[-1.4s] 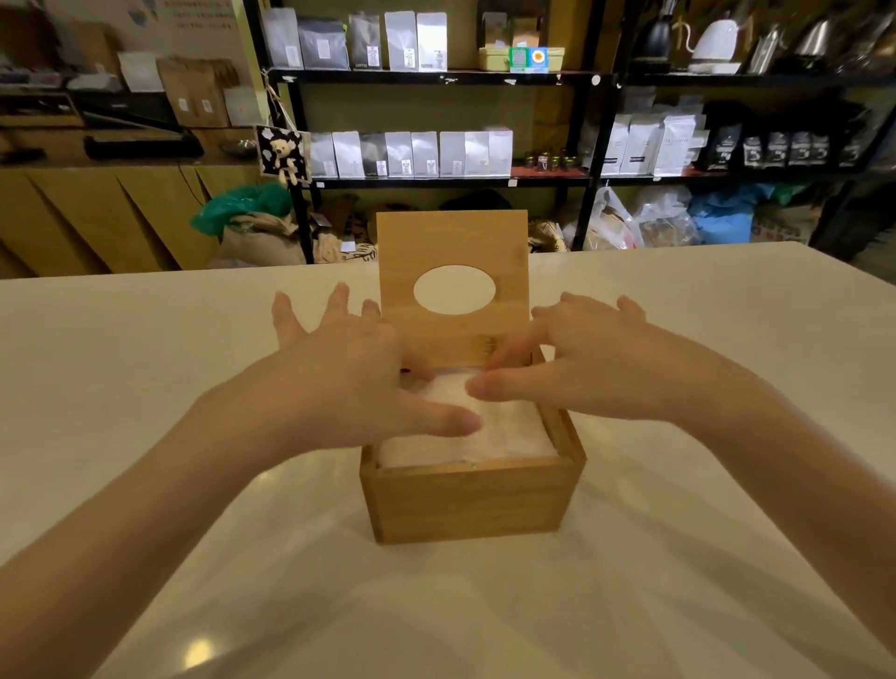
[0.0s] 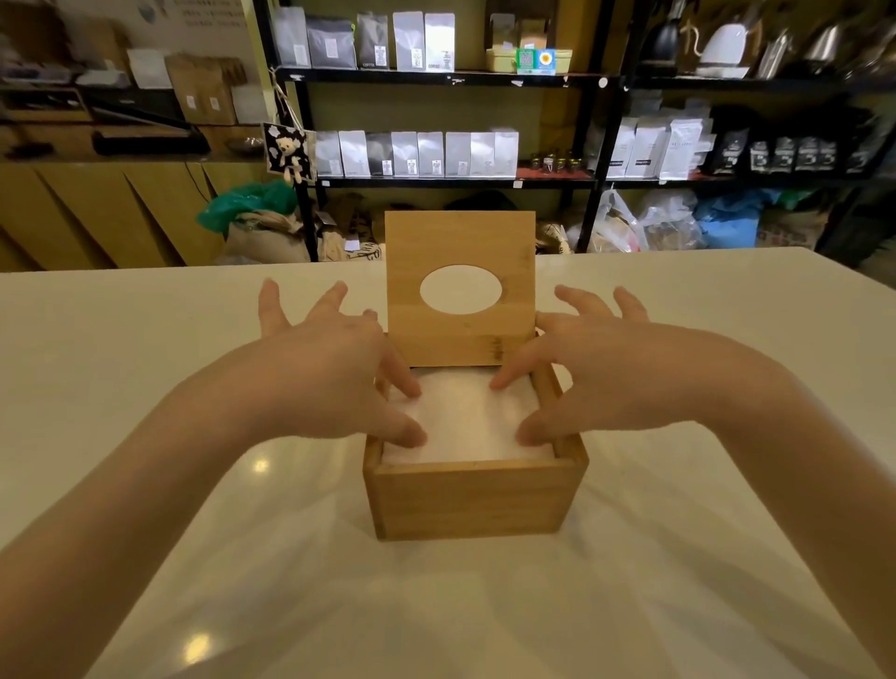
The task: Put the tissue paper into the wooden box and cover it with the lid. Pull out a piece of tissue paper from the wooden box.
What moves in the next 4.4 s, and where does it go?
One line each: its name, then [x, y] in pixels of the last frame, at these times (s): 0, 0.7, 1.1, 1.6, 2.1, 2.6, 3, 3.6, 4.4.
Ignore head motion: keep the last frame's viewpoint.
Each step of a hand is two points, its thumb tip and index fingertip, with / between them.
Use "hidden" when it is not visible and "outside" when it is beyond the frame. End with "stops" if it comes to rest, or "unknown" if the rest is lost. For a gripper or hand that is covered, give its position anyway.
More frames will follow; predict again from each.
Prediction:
wooden lid with oval slot: [461, 288] [461, 288] [461, 288] [464, 288] [485, 360] [472, 400] stops
white tissue paper: [466, 417] [466, 420] [468, 407] [468, 407] [468, 407] [468, 407] [468, 407] [468, 407] [458, 391]
left hand: [433, 429]/[424, 387] [462, 412]/[459, 381] [459, 280]/[429, 117] [442, 270]/[444, 185] [448, 369]/[469, 325] [464, 455]/[459, 414] [481, 436]/[463, 313] [471, 440]/[456, 318] [468, 437]/[458, 317]
right hand: [505, 432]/[477, 380] [469, 390]/[463, 375] [480, 225]/[488, 135] [488, 275]/[494, 204] [544, 360]/[510, 325] [523, 444]/[500, 399] [494, 376]/[470, 372] [439, 405]/[426, 406] [442, 387]/[438, 399]

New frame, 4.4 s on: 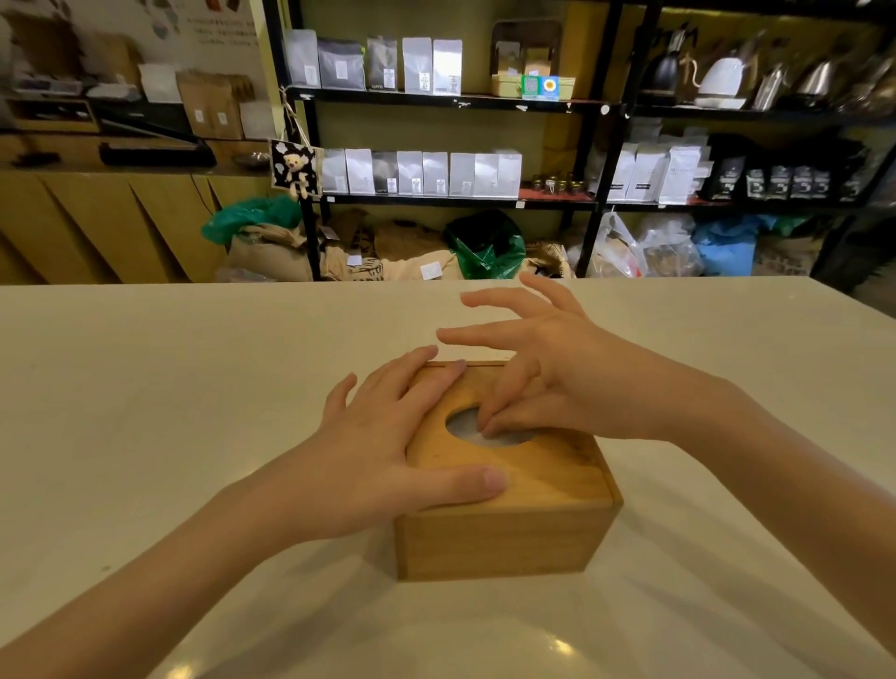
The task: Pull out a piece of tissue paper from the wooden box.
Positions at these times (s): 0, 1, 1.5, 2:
white tissue paper: [486, 427] [496, 416] [493, 419] [503, 414]
left hand: [503, 479]/[482, 349] [499, 453]/[510, 403] [503, 435]/[493, 436] [485, 399]/[463, 379]
right hand: [467, 420]/[461, 432] [489, 368]/[479, 383] [477, 429]/[475, 410] [521, 400]/[526, 361]

